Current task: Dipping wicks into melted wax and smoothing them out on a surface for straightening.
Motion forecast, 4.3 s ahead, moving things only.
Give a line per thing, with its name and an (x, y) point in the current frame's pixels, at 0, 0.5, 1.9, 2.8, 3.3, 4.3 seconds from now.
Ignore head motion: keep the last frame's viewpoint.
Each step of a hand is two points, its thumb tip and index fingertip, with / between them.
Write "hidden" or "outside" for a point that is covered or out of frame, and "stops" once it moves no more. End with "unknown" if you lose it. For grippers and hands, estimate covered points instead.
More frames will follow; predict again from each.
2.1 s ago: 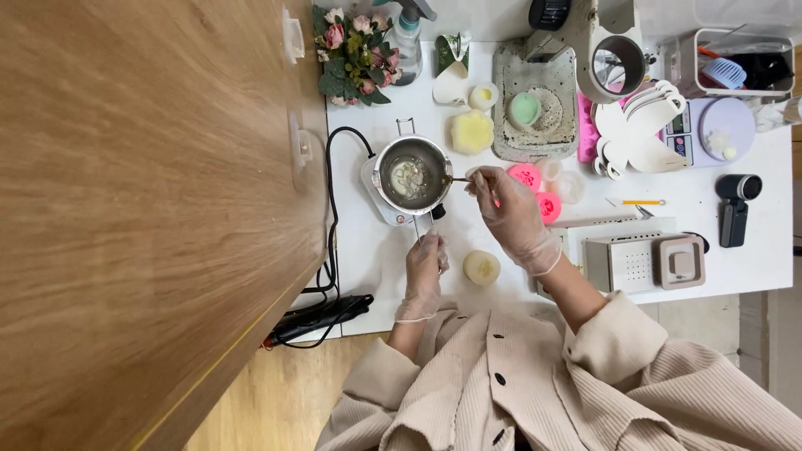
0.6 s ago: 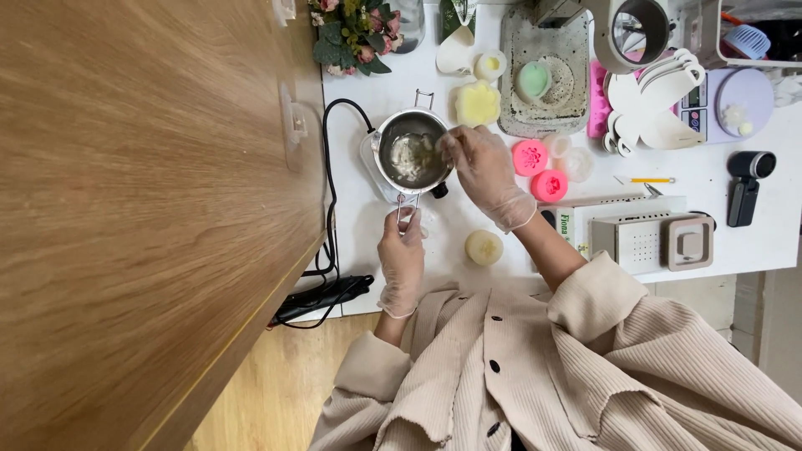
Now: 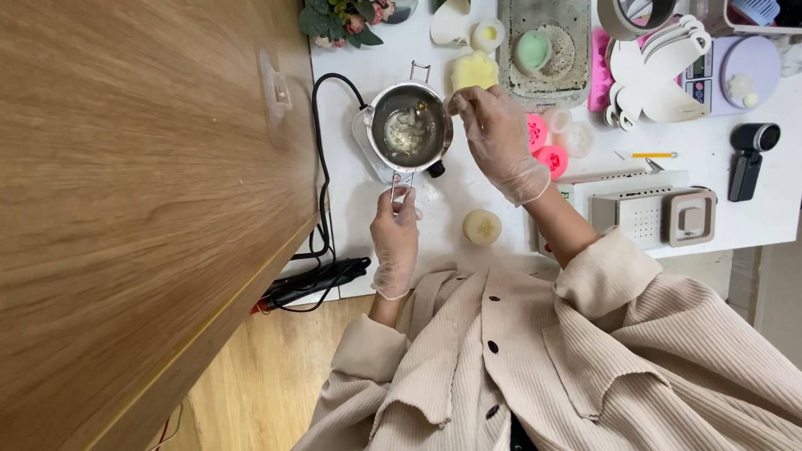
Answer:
gold metal spoon: (439, 106) (433, 117) (426, 121) (420, 113) (420, 121) (425, 129)
right hand: (455, 104)/(453, 108) (449, 107)/(447, 115) (436, 114)/(431, 118) (434, 104)/(431, 112) (434, 108)/(431, 114) (439, 111)/(437, 122)

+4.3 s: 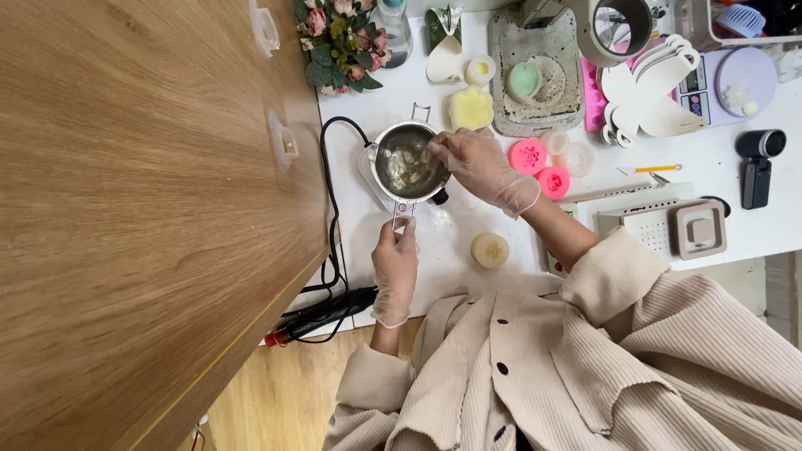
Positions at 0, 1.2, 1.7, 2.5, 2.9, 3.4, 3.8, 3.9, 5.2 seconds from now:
left hand: (414, 224)/(412, 223) (405, 219)/(403, 219) (405, 229)/(382, 222) outside outside (755, 330)/(725, 310) (727, 360)/(709, 341) (662, 373)/(649, 338) (500, 273)/(479, 250)
right hand: (436, 143)/(435, 152) (437, 134)/(437, 142) (471, 182)/(493, 143) (756, 346)/outside outside (787, 337)/outside (733, 342)/(741, 327) (728, 375)/(745, 356) (668, 316)/(655, 291)

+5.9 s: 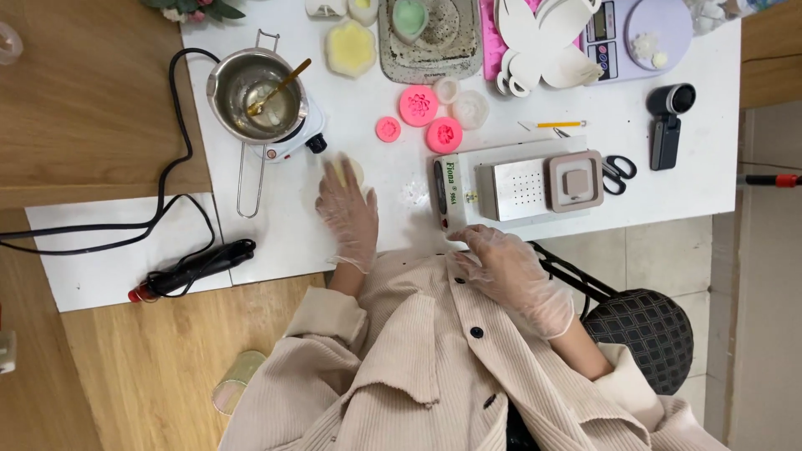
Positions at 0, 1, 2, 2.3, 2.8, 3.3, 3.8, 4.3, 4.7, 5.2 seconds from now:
yellow-handled palette knife: (554, 124) (553, 118) (534, 132) (538, 134) (558, 130) (559, 125) (540, 121) (525, 139) stops
left hand: (375, 193)/(343, 159) (408, 192)/(396, 156) (423, 156)/(421, 126) (468, 141)/(475, 136) (478, 152)/(482, 141) (477, 145)/(475, 140) (476, 153)/(480, 138) (477, 149)/(481, 142) (481, 146)/(490, 135) (484, 142)/(502, 121)
right hand: (456, 259)/(456, 241) (570, 114)/(575, 101) (547, 128)/(547, 120) (551, 131)/(550, 121) (569, 132)/(573, 122) (571, 126)/(576, 115) (556, 121)/(561, 112) (546, 135)/(540, 128) (552, 141)/(544, 129) (543, 142)/(538, 131)

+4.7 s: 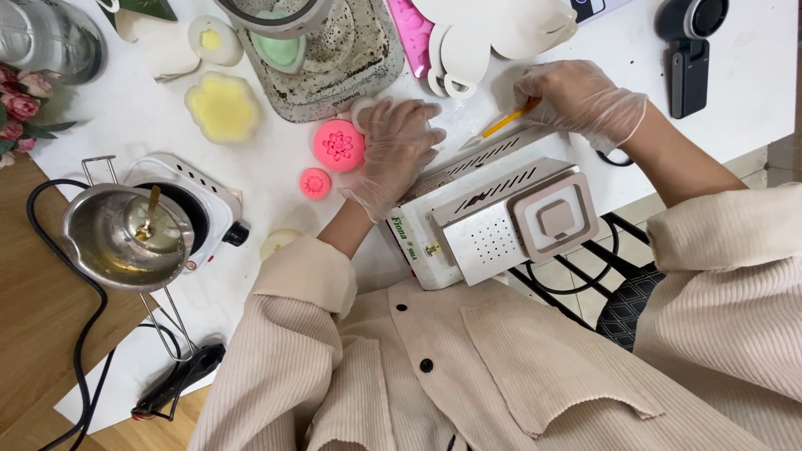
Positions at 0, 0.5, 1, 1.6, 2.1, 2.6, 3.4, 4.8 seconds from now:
yellow-handled palette knife: (500, 124) (492, 129) (487, 139) (478, 133) (473, 129) (474, 124) (110, 262) (400, 261)
left hand: (433, 157)/(441, 143) (435, 150)/(452, 119) (427, 166)/(444, 142) (426, 168)/(447, 141) (428, 170)/(448, 141) (409, 176)/(426, 146) (73, 295)/(66, 253) (357, 271)/(326, 237)
right hand: (528, 118)/(517, 102) (515, 130)/(507, 113) (509, 139)/(505, 122) (492, 136)/(489, 120) (488, 137)/(486, 124) (493, 132)/(488, 119) (125, 266)/(146, 240) (403, 277)/(404, 254)

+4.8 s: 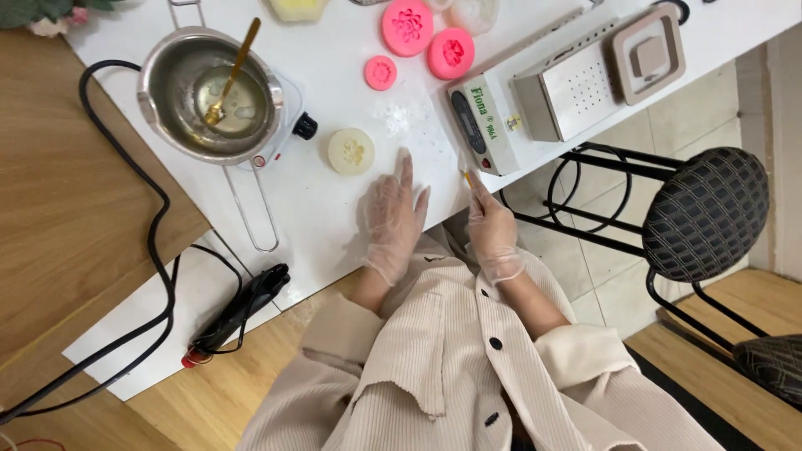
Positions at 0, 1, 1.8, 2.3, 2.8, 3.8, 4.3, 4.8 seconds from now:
yellow-handled palette knife: (467, 178) (454, 169) (446, 158) (431, 156) (446, 150) (421, 157) (419, 153) (259, 141)
left hand: (427, 190)/(398, 151) (422, 171)/(403, 131) (424, 173)/(405, 132) (423, 171)/(405, 131) (423, 171)/(401, 131) (423, 176)/(403, 138) (409, 172)/(391, 125) (201, 157)/(248, 114)
right hand: (472, 194)/(472, 170) (459, 191)/(459, 167) (452, 181)/(451, 157) (441, 185)/(439, 158) (451, 178)/(450, 152) (434, 185)/(427, 156) (428, 173)/(420, 143) (307, 152)/(271, 115)

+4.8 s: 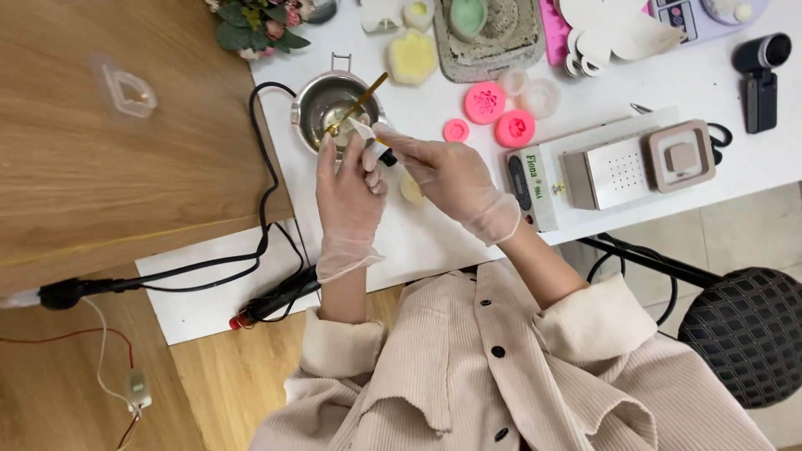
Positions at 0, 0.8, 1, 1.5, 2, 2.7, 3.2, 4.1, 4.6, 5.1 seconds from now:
yellow-handled palette knife: (373, 138) (343, 107) (349, 108) (336, 103) (335, 108) (334, 102) (374, 116) (376, 149) (437, 204) (543, 249)
steel melting pot with wire handle: (337, 114) (337, 114) (337, 114) (337, 114) (337, 114) (337, 114) (337, 114) (336, 111) (332, 100) (340, 97)
left hand: (329, 144)/(365, 125) (296, 120)/(339, 123) (295, 114)/(341, 119) (288, 98)/(341, 112) (283, 106)/(334, 111) (266, 105)/(333, 106) (313, 168)/(302, 165) (330, 172)/(362, 187) (333, 168)/(367, 179) (318, 166)/(319, 160)
right hand: (403, 153)/(387, 122) (372, 131)/(348, 111) (372, 132)/(350, 112) (366, 123)/(344, 100) (365, 125)/(345, 103) (363, 124)/(338, 96) (388, 131)/(375, 105) (390, 163)/(380, 143) (448, 215)/(442, 206) (546, 269)/(545, 249)

